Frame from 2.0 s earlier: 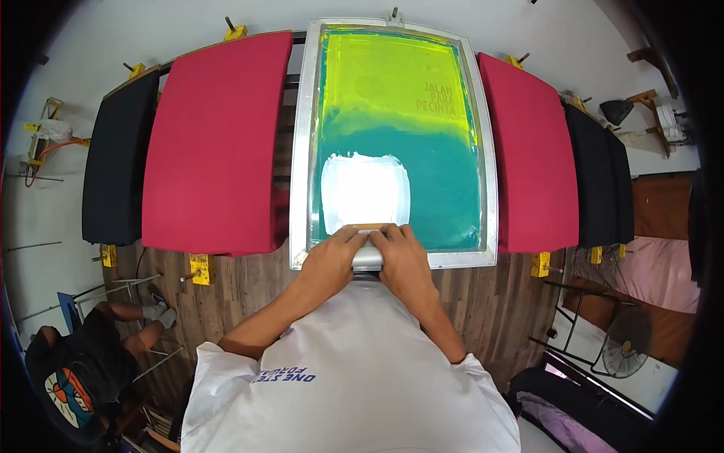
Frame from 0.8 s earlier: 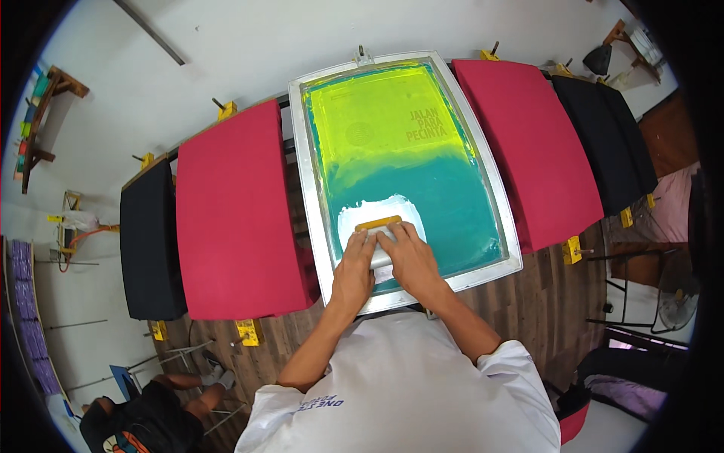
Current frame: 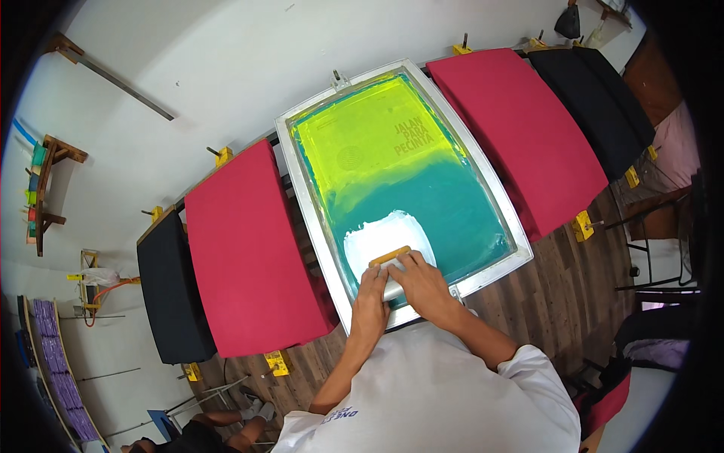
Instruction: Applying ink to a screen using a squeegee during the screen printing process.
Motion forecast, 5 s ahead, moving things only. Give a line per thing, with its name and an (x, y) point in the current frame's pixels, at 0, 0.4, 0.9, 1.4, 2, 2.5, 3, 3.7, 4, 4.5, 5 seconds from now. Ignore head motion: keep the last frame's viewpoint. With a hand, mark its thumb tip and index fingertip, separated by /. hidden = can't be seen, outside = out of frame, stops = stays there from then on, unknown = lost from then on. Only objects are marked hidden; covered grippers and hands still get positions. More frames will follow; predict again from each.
squeegee with metal handle and yellow blade: (393, 273) (392, 274) (397, 282) (400, 288) (405, 300) (406, 298) (382, 240) (406, 296) (379, 261) (370, 245) (405, 289)
left hand: (378, 302)/(384, 269) (378, 307)/(385, 272) (382, 312)/(389, 277) (385, 321)/(392, 285) (388, 329)/(397, 295) (390, 327)/(398, 296) (368, 256)/(373, 231) (392, 324)/(398, 289) (365, 279)/(373, 252) (357, 258)/(367, 232) (384, 307)/(394, 283)
right hand: (409, 281)/(393, 265) (408, 286)/(392, 268) (416, 293)/(400, 275) (418, 300)/(402, 284) (423, 308)/(408, 293) (432, 310)/(408, 293) (404, 237)/(383, 230) (434, 303)/(409, 288) (404, 259)/(384, 247) (390, 240)/(379, 229) (426, 295)/(409, 279)

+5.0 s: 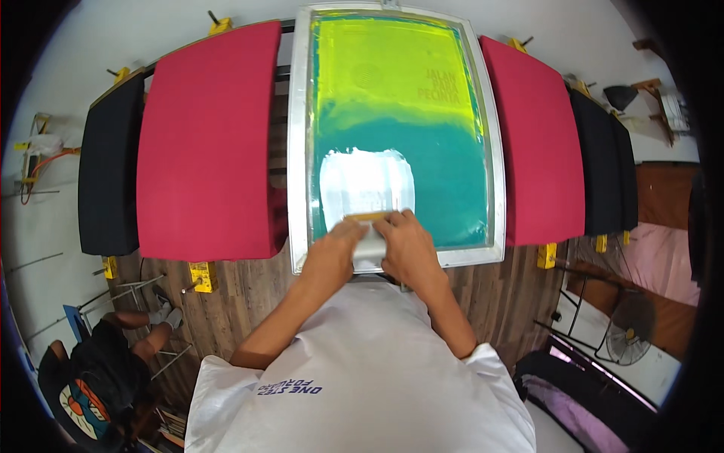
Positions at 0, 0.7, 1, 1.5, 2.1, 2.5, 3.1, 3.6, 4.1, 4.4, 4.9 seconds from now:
squeegee with metal handle and yellow blade: (370, 237) (369, 193) (373, 252) (378, 199) (373, 191) (375, 244) (373, 227) (367, 161) (366, 158) (365, 176) (371, 212)
left hand: (341, 249)/(362, 226) (342, 212)/(363, 182) (345, 265)/(364, 236) (354, 208)/(369, 186) (350, 195)/(369, 175) (350, 256)/(367, 231) (348, 240)/(365, 213) (346, 175)/(358, 163) (344, 169)/(357, 156) (342, 190)/(358, 173) (347, 224)/(358, 211)
right hand: (389, 251)/(378, 228) (390, 205)/(380, 187) (394, 262)/(378, 235) (397, 211)/(383, 185) (394, 202)/(378, 178) (396, 255)/(378, 229) (395, 238)/(380, 215) (388, 170)/(375, 156) (386, 166)/(374, 152) (387, 185)/(375, 169) (390, 219)/(378, 203)

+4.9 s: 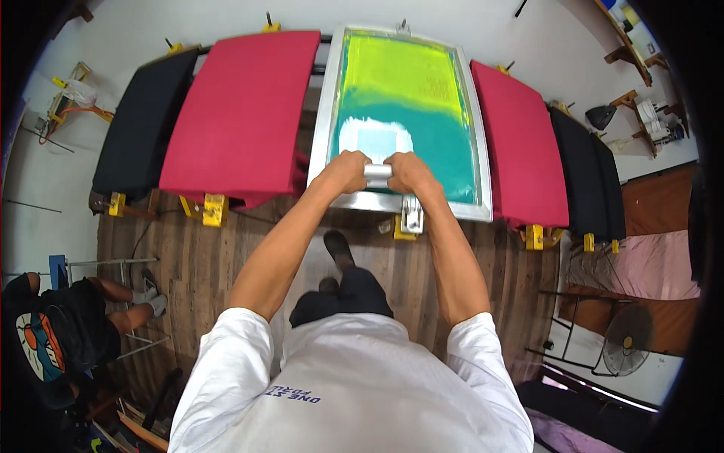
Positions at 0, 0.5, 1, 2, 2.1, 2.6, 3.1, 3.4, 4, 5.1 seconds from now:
squeegee with metal handle and yellow blade: (378, 173) (371, 182) (371, 136) (380, 179) (382, 168) (370, 171) (367, 167) (376, 177) (392, 135) (370, 136)
left hand: (358, 179)/(367, 172) (352, 182)/(369, 171) (355, 138)/(365, 131) (362, 186)/(369, 175) (365, 177)/(373, 165) (342, 193)/(362, 163) (348, 186)/(367, 162) (360, 186)/(377, 165) (371, 139)/(385, 134) (350, 135)/(368, 129)
right hand: (394, 181)/(384, 170) (389, 187)/(380, 173) (386, 144)/(379, 135) (393, 188)/(384, 176) (394, 179)/(387, 169) (370, 182)/(372, 165) (380, 188)/(371, 165) (393, 197)/(381, 170) (405, 145)/(399, 135) (386, 142)/(379, 132)

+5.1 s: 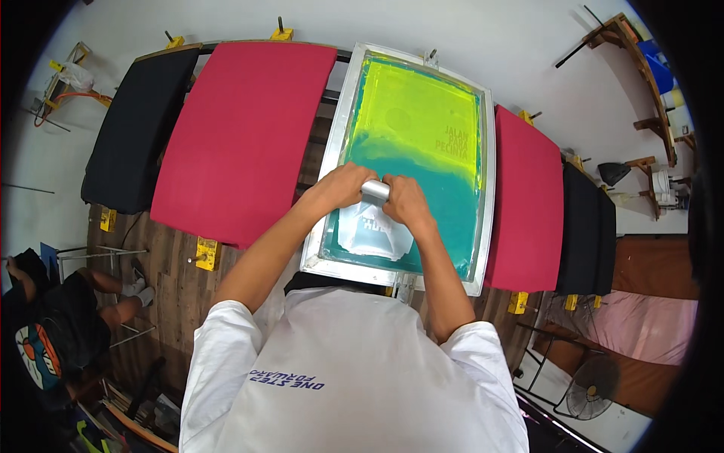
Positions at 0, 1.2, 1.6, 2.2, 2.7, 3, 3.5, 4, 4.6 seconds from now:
squeegee with metal handle and yellow blade: (376, 190) (388, 202) (380, 227) (396, 210) (391, 255) (393, 212) (389, 240) (380, 251) (380, 216)
left hand: (354, 188)/(374, 183) (368, 206)/(387, 199) (357, 233)/(380, 216) (373, 214)/(389, 201) (370, 257)/(381, 241) (372, 215)/(383, 201) (367, 244)/(382, 228) (360, 263)/(378, 243) (353, 226)/(377, 205)
right hand: (391, 199)/(386, 185) (406, 216)/(398, 203) (393, 239)/(388, 220) (410, 222)/(400, 200) (406, 266)/(392, 240) (406, 221)/(394, 199) (408, 252)/(392, 227) (400, 270)/(389, 241) (396, 228)/(387, 210)

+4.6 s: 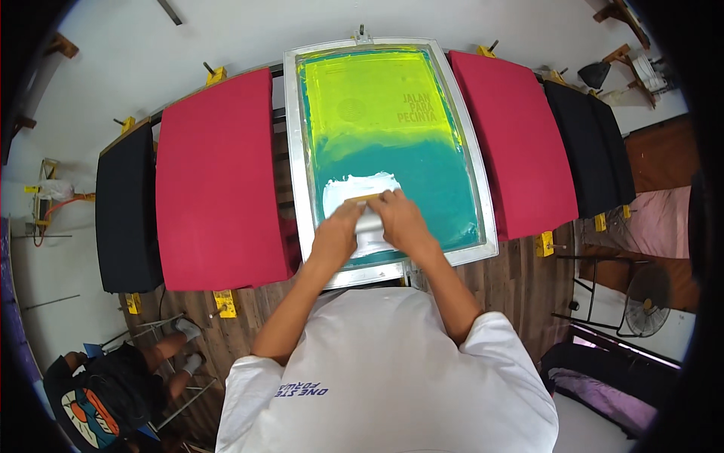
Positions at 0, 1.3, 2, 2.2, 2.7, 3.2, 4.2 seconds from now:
squeegee with metal handle and yellow blade: (369, 215) (369, 225) (376, 267) (375, 238) (370, 219) (369, 212) (371, 233)
left hand: (346, 234)/(362, 206) (350, 239)/(365, 218) (353, 279)/(367, 256) (354, 255)/(367, 233) (351, 237)/(360, 211) (352, 234)/(361, 207) (353, 258)/(364, 226)
right hand: (389, 221)/(373, 206) (390, 226)/(376, 218) (397, 267)/(383, 256) (398, 246)/(378, 229) (390, 229)/(371, 208) (391, 227)/(372, 204) (387, 241)/(373, 225)

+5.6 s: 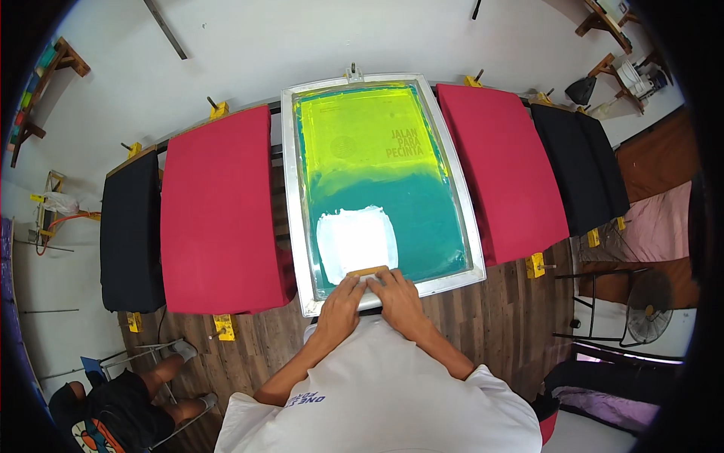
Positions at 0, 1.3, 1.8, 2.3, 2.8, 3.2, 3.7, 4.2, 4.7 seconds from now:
squeegee with metal handle and yellow blade: (369, 288) (374, 291) (363, 255) (366, 254) (369, 279) (366, 263) (368, 271) (366, 258) (360, 240)
left hand: (350, 306)/(362, 282) (353, 302)/(366, 278) (344, 267)/(355, 245) (346, 267)/(359, 248) (350, 296)/(363, 270) (346, 274)/(360, 251) (349, 288)/(360, 263) (347, 276)/(357, 251) (343, 255)/(352, 234)
right hand: (388, 297)/(371, 282) (395, 296)/(374, 278) (383, 260)/(365, 245) (386, 257)/(368, 245) (391, 287)/(373, 268) (388, 265)/(369, 251) (390, 282)/(371, 262) (390, 268)/(369, 248) (380, 249)/(361, 232)

